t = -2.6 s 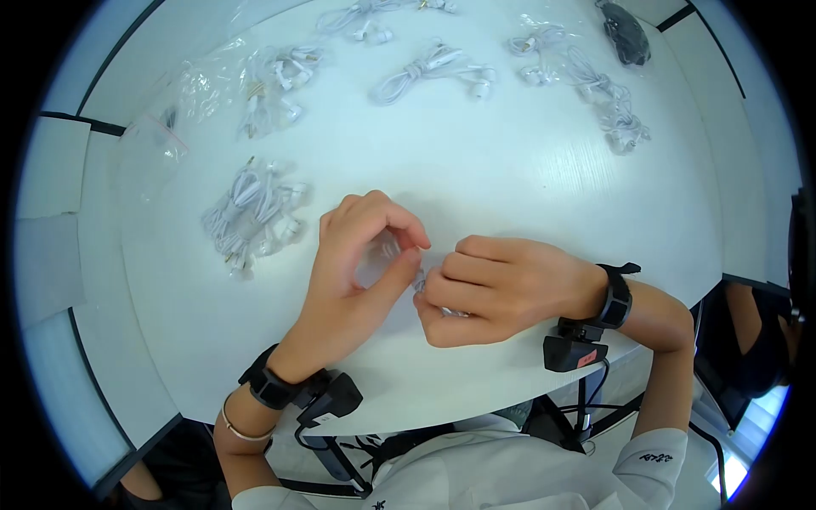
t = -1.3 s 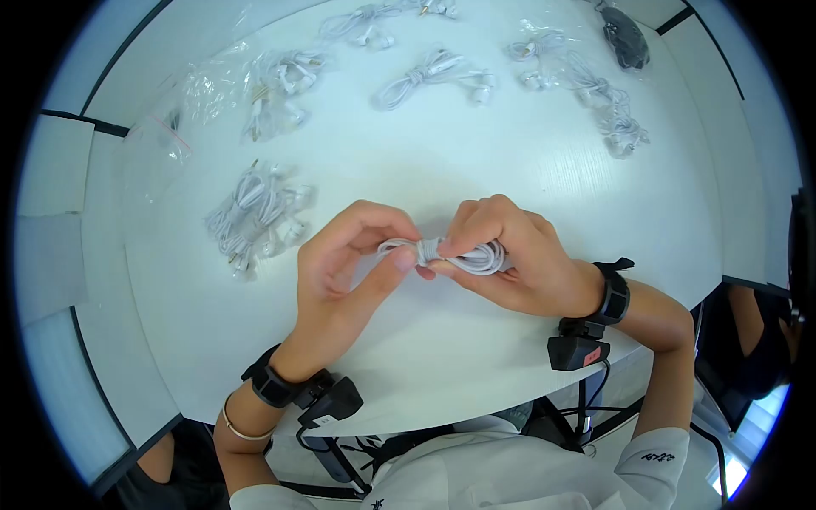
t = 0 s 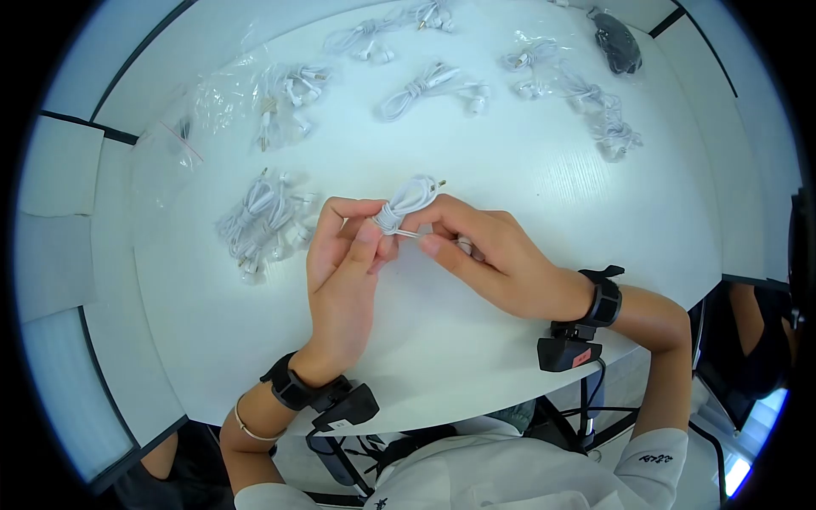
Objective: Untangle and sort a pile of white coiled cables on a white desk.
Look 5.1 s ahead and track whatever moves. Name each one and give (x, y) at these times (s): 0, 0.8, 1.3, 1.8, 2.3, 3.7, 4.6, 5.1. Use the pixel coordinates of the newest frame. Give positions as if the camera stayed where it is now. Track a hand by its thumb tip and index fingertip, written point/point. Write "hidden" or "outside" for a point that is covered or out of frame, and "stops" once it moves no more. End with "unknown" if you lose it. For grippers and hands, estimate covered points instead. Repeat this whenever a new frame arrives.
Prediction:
coiled white earphones: (396, 213) (409, 221) (418, 233) (410, 234) (406, 236) (398, 223) (428, 179) (424, 185)
left hand: (370, 221)/(382, 207) (392, 239)/(406, 205) (416, 263)/(417, 213) (408, 258)/(399, 216) (415, 261)/(397, 224) (388, 241)/(370, 203) (413, 262)/(433, 212) (413, 255)/(433, 217)
right hand: (431, 246)/(414, 230) (460, 241)/(430, 219) (446, 254)/(438, 234) (435, 254)/(433, 235) (438, 251)/(429, 241) (439, 251)/(422, 194) (475, 192)/(464, 156) (470, 194)/(459, 161)

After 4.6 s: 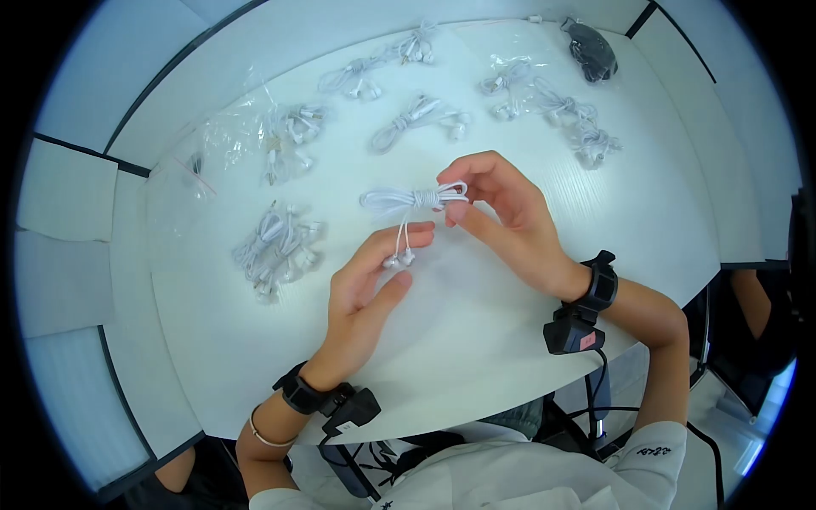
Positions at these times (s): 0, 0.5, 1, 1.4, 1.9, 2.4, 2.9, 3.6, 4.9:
coiled white earphones: (416, 200) (414, 206) (405, 255) (404, 255) (400, 264) (420, 269) (421, 263) (418, 263) (427, 269)
left hand: (410, 272)/(424, 228) (409, 267)/(425, 233) (413, 284)/(400, 244) (405, 274)/(395, 248) (395, 271)/(392, 251) (416, 283)/(411, 263) (418, 281)/(400, 257) (407, 274)/(401, 256) (406, 268)/(402, 264)
right hand: (457, 208)/(445, 178) (454, 211)/(442, 183) (447, 251)/(430, 220) (444, 264)/(426, 219) (441, 288)/(411, 250) (432, 282)/(422, 255) (436, 277)/(429, 251) (435, 282)/(427, 257) (438, 283)/(427, 267)

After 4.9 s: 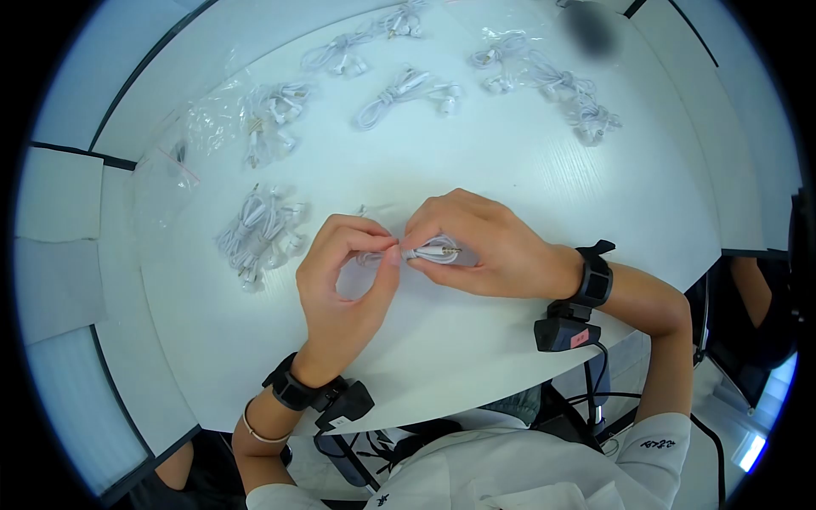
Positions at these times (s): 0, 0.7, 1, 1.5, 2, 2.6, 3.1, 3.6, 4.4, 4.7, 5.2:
coiled white earphones: (416, 251) (406, 252) (406, 241) (407, 240) (407, 235) (394, 223) (393, 223) (396, 228) (393, 237) (393, 233) (386, 232)
left hand: (394, 251)/(388, 247) (387, 248)/(383, 235) (389, 252)/(382, 232) (395, 255)/(393, 231) (399, 257)/(392, 229) (384, 247)/(391, 218) (386, 242)/(391, 212) (391, 246)/(389, 218) (403, 260)/(402, 214) (401, 250)/(401, 212) (406, 260)/(402, 224)
right hand: (428, 266)/(415, 249) (427, 264)/(410, 252) (424, 255)/(416, 234) (423, 254)/(416, 232) (421, 251)/(414, 221) (419, 257)/(408, 223) (421, 245)/(421, 233) (421, 244)/(422, 232) (426, 244)/(407, 226) (423, 238)/(407, 231) (426, 227)/(423, 218)

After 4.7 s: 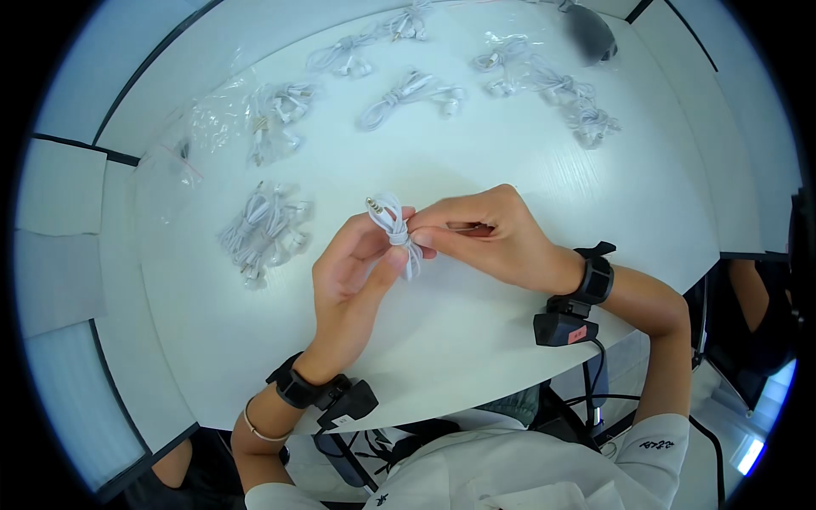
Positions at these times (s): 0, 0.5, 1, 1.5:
coiled white earphones: (396, 232) (389, 231) (377, 235) (404, 240)
left hand: (404, 249)/(405, 211) (408, 259)/(405, 223) (402, 261)/(396, 242) (400, 258)/(409, 221)
right hand: (425, 237)/(410, 230) (428, 226)/(425, 218) (430, 224)/(431, 217) (438, 239)/(405, 197)

